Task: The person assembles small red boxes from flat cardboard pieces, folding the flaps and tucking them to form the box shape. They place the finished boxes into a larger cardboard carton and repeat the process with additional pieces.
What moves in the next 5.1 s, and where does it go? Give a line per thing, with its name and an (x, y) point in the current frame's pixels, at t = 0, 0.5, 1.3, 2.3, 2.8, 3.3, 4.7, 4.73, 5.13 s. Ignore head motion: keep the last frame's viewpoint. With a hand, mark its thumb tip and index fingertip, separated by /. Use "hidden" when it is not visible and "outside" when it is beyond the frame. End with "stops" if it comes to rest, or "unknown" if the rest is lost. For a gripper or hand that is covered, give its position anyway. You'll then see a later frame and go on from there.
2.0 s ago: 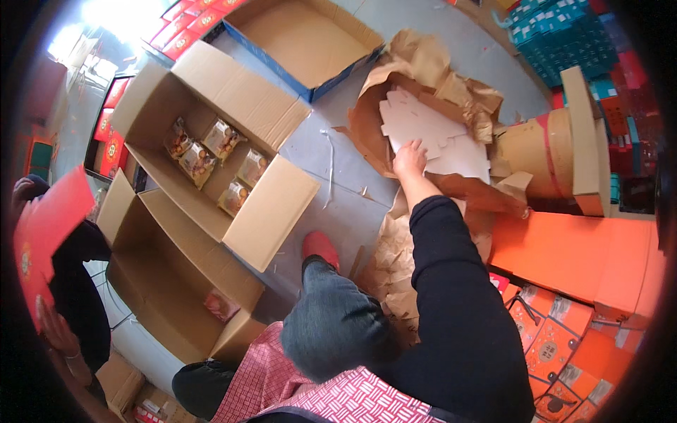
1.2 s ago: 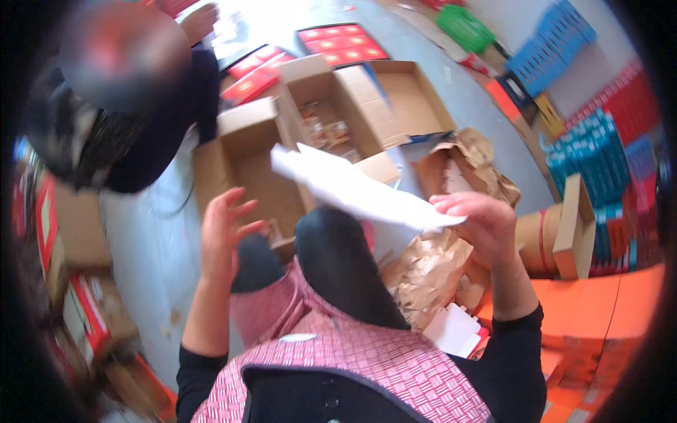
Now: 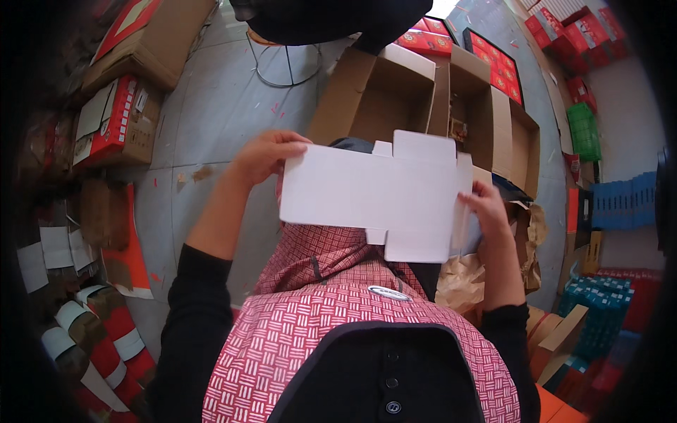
stack of flat red-and-white box blanks: (381, 196) (402, 190) (403, 189) (393, 207) (386, 224) (388, 208) (384, 252) (385, 243) (381, 227)
left hand: (302, 145)/(305, 147) (349, 236)/(355, 221) (374, 253)/(373, 251) (368, 213)/(377, 200) (344, 244)/(350, 229) (362, 247)/(367, 247) (350, 278)/(356, 266) (349, 278)/(355, 267) (342, 269)/(344, 263)
right hand: (461, 193)/(465, 181) (389, 262)/(388, 252) (407, 268)/(411, 259) (437, 276)/(424, 253) (405, 256)/(402, 243) (409, 257)/(402, 251) (410, 284)/(412, 270) (411, 282)/(412, 269) (438, 286)/(431, 270)

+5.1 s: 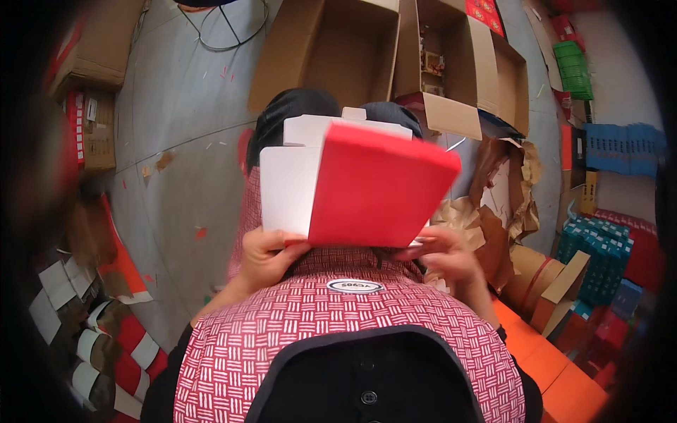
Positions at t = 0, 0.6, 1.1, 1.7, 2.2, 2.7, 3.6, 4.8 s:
stack of flat red-and-white box blanks: (349, 185) (351, 192) (354, 201) (343, 201) (347, 202) (343, 189) (352, 174) (354, 257)
small red folding box: hidden hidden hidden hidden hidden hidden (362, 173) (376, 168)
left hand: (307, 243)/(309, 236) (299, 239)/(307, 235) (296, 244)/(301, 224) (286, 296)/(314, 247) (289, 317)/(322, 255) (290, 285)/(355, 221) (340, 285)/(344, 268) (354, 198)/(365, 188)
right hand: (425, 250)/(414, 232) (364, 151)/(369, 142) (461, 185)/(454, 151) (384, 280)/(385, 267) (376, 283)/(373, 276) (407, 265)/(407, 259) (357, 247)/(357, 247) (416, 125)/(376, 133)

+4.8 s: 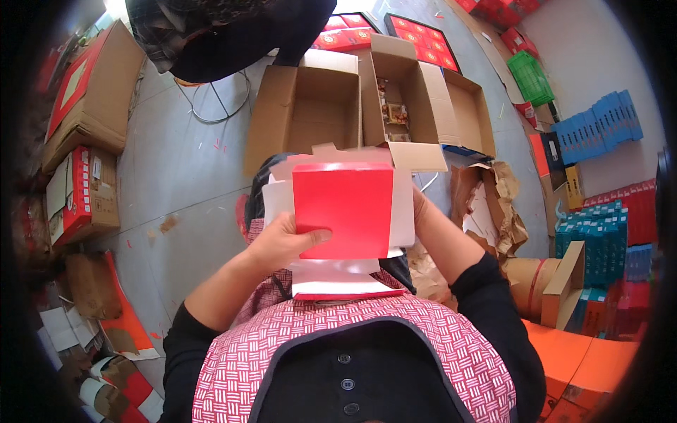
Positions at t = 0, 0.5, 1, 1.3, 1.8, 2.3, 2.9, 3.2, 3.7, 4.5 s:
small red folding box: (344, 209) (342, 228) (341, 235) (339, 235) (332, 237) (328, 238) (321, 235) (289, 193) (297, 228) (301, 233)
left hand: (329, 234)/(337, 226) (325, 218)/(316, 186) (321, 228)/(317, 201) (315, 234)/(310, 206) (313, 236)/(299, 201) (310, 217)/(315, 214) (297, 198)/(290, 184) (263, 181)/(237, 154) (254, 198)/(263, 188) (271, 210)/(254, 179)
right hand: (371, 170)/(340, 183) (354, 176)/(338, 185) (331, 195)/(322, 203) (334, 199)/(320, 195) (335, 206)/(317, 196) (338, 214)/(320, 201) (343, 212)/(328, 200) (337, 182)/(332, 160) (336, 186)/(329, 182) (313, 194)/(297, 182)

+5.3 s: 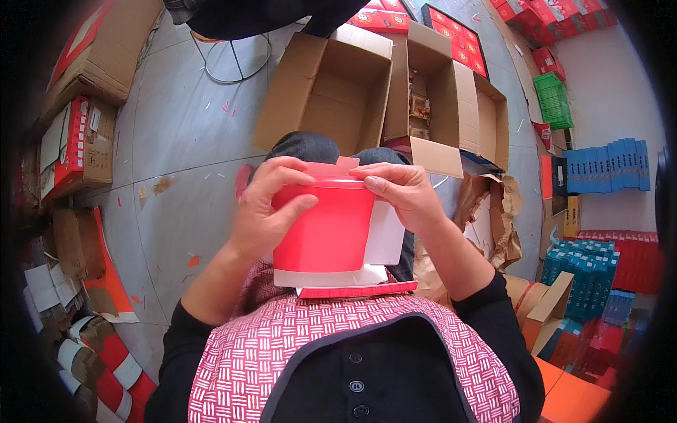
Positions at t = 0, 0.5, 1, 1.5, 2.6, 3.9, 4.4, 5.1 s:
small red folding box: (326, 225) (320, 229) (265, 138) (306, 98) (341, 192) (357, 236) stops
wrapped snack packet: hidden hidden (415, 140) (426, 115) hidden hidden hidden hidden
left hand: (305, 192)/(306, 185) (315, 216)/(306, 180) (227, 110)/(246, 114) (255, 90)/(271, 95) (262, 204)/(260, 144) (319, 210)/(326, 200) (340, 231)/(340, 214) (339, 227)/(334, 219)
right hand: (371, 182)/(359, 177) (350, 204)/(349, 194) (409, 135)/(407, 124) (424, 120)/(430, 119) (385, 188)/(422, 135) (369, 209)/(359, 198) (366, 209)/(357, 198) (395, 199)/(386, 188)

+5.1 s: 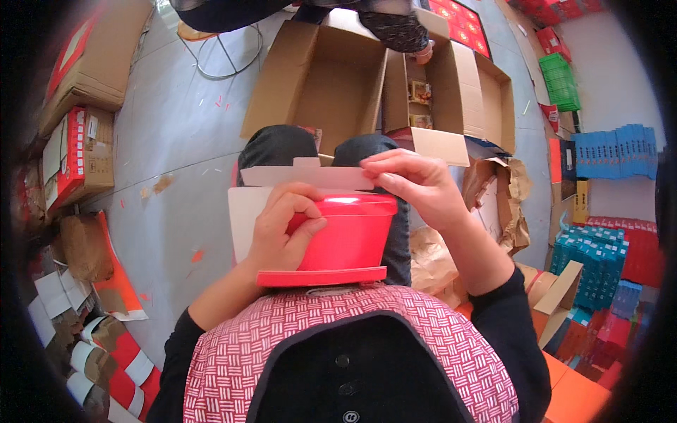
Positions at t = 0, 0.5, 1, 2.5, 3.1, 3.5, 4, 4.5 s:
stack of flat red-and-white box blanks: (259, 217) (259, 217) (259, 217) (259, 217) (259, 217) (334, 196) (329, 192) (279, 224)
small red folding box: (341, 233) (345, 228) (350, 235) (327, 237) (343, 212) (403, 56) stops
left hand: (321, 222)/(314, 215) (331, 223)/(319, 214) (371, 224)/(366, 213) (304, 231)/(315, 220) (289, 183)/(295, 154) (313, 193)/(307, 161) (306, 214)/(316, 194) (248, 291)/(283, 273)
right hand: (379, 191)/(369, 180) (390, 198)/(385, 186) (397, 201)/(388, 194) (379, 220)/(373, 226) (360, 232)/(362, 188) (401, 61)/(405, 61) (429, 92)/(425, 97) (346, 272)/(339, 259)

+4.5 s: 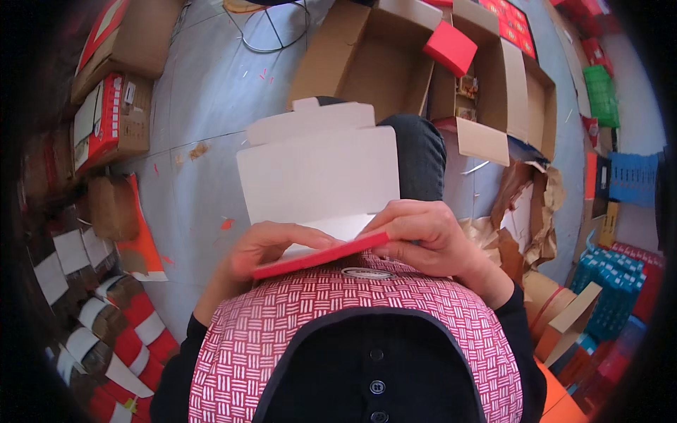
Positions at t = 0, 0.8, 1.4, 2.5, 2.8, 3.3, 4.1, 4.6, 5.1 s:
stack of flat red-and-white box blanks: (323, 190) (336, 193) (351, 173) (337, 259) stops
small red folding box: hidden (341, 198) (349, 179) (353, 182) (353, 202) (366, 193) (365, 204) (359, 206) (353, 207)
left hand: (280, 257)/(318, 243) (300, 231)/(293, 213) (290, 209)/(282, 185) (278, 210)/(310, 135) (340, 246)/(355, 228) (345, 227)/(324, 139) (349, 201)/(346, 148) (344, 208)/(336, 169) (340, 188)/(346, 175)
right hand: (381, 250)/(376, 235) (414, 250)/(413, 244) (393, 228)/(390, 212) (429, 216)/(427, 200) (409, 88)/(398, 87) (407, 144)/(418, 127) (357, 155)/(351, 157) (372, 161)/(353, 152) (372, 167)/(353, 152)

